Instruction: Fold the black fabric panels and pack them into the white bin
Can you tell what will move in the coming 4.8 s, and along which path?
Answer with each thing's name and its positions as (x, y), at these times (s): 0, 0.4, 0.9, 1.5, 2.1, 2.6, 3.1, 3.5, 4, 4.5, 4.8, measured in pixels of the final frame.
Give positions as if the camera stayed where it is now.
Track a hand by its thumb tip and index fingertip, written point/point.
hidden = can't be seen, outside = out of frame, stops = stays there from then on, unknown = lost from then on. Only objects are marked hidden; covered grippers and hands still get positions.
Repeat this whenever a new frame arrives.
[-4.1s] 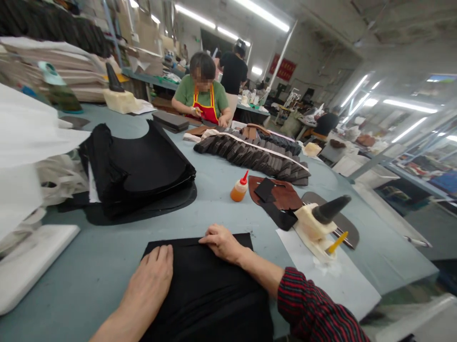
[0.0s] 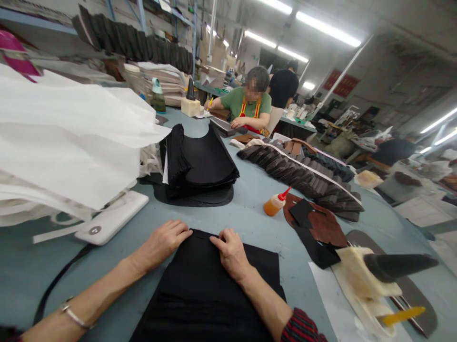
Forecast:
left hand: (185, 236)/(193, 234) (187, 240)/(182, 238) (186, 244)/(183, 245) (202, 244)/(198, 223) (194, 249)/(188, 253) (196, 267)/(194, 265) (200, 267)/(206, 258) (192, 249)/(192, 248) (189, 256)/(184, 252) (198, 256)/(206, 243) (194, 231)/(196, 222)
right hand: (220, 241)/(210, 237) (218, 242)/(215, 231) (217, 242)/(217, 241) (212, 248)/(214, 245) (211, 248)/(216, 250) (200, 278)/(204, 252) (204, 267)/(210, 245) (218, 249)/(223, 240) (205, 270)/(213, 246) (213, 255)/(210, 242) (213, 241)/(215, 231)

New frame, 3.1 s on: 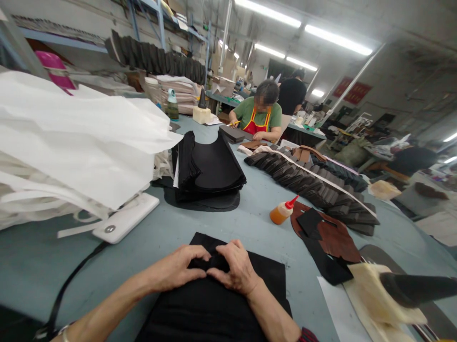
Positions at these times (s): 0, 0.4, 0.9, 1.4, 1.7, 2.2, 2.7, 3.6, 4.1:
black fabric panel: (214, 293) (213, 293) (214, 294) (213, 293) (213, 292) (212, 297) (212, 299) (227, 303) (231, 298)
left hand: (206, 272)/(211, 264) (198, 254)/(198, 253) (195, 261)/(190, 256) (203, 261)/(211, 249) (200, 236)/(203, 226) (194, 240)/(200, 239) (187, 241)/(197, 236) (197, 256)/(216, 243) (219, 265)/(230, 254)
right hand: (209, 273)/(215, 251) (223, 255)/(228, 247) (210, 277)/(218, 252) (218, 261)/(216, 248) (218, 247)/(221, 237) (227, 246)/(219, 245) (222, 253)/(208, 239) (234, 251)/(227, 249) (286, 273)/(277, 268)

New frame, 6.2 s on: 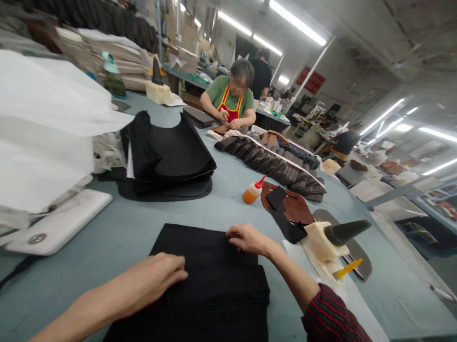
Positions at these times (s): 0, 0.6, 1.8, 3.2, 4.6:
black fabric panel: (200, 284) (189, 279) (187, 280) (206, 280) (205, 275)
left hand: (179, 271)/(177, 277) (162, 245)/(167, 246) (159, 234)/(170, 228) (185, 247)/(202, 233) (205, 246)/(210, 242)
right hand: (232, 240)/(227, 237) (194, 240)/(190, 233) (199, 230)/(188, 231) (255, 242)/(249, 241) (254, 247)/(247, 241)

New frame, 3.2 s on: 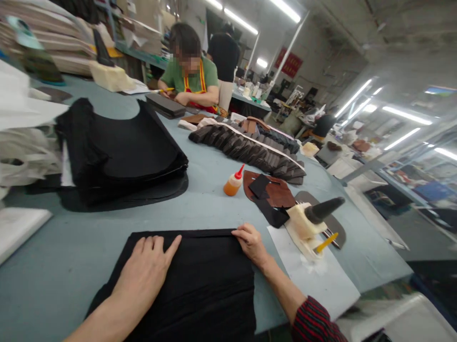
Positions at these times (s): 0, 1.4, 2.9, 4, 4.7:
black fabric panel: (187, 284) (186, 279) (166, 290) stops
left hand: (159, 255)/(179, 236) (183, 249)/(190, 243) (145, 257)/(140, 247) (136, 240)/(134, 225) (136, 234)/(136, 228)
right hand: (239, 234)/(233, 235) (239, 239)/(231, 235) (164, 248)/(166, 243) (164, 243)/(164, 225) (157, 259)/(158, 259)

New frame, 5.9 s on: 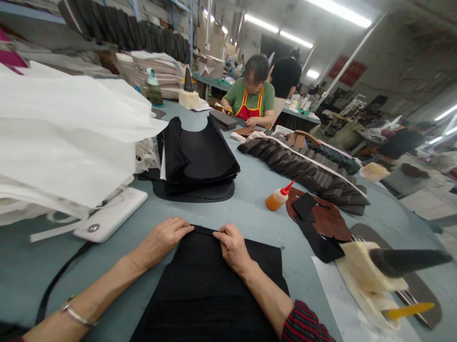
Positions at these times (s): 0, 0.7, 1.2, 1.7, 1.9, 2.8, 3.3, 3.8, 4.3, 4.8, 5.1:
black fabric panel: (211, 286) (215, 289) (227, 288) (228, 280) (227, 278) (226, 281) (225, 286) (226, 286) (212, 284) stops
left hand: (185, 233)/(193, 229) (188, 244)/(201, 230) (193, 248)/(210, 234) (214, 255)/(226, 244) (227, 256)/(236, 244) (246, 258)/(256, 247) (221, 247)/(224, 242) unknown
right hand: (221, 235)/(212, 235) (218, 238)/(210, 233) (273, 251)/(265, 250) (281, 259)/(272, 252) (280, 259)/(272, 252) (275, 257)/(268, 249) (281, 260)/(273, 251) (276, 240)/(268, 235) (212, 246)/(212, 241) (213, 241)/(218, 227) (219, 235)/(212, 235)

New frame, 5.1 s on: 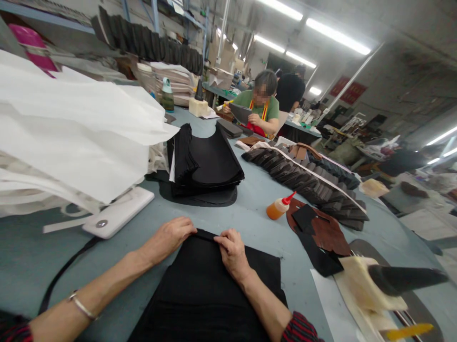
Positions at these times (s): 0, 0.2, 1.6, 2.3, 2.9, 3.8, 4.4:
black fabric panel: (210, 288) (209, 291) (226, 290) (224, 285) (224, 296) (225, 304) (211, 289)
left hand: (191, 232)/(196, 234) (189, 235)/(198, 233) (220, 260)/(231, 249) (229, 260)/(239, 249) (223, 256)/(226, 250) unknown
right hand: (221, 240)/(214, 240) (222, 240)/(213, 239) (280, 269)/(271, 261) (289, 272)/(283, 268) (279, 272)/(271, 261) (246, 287)/(243, 275) (226, 266)/(223, 261)

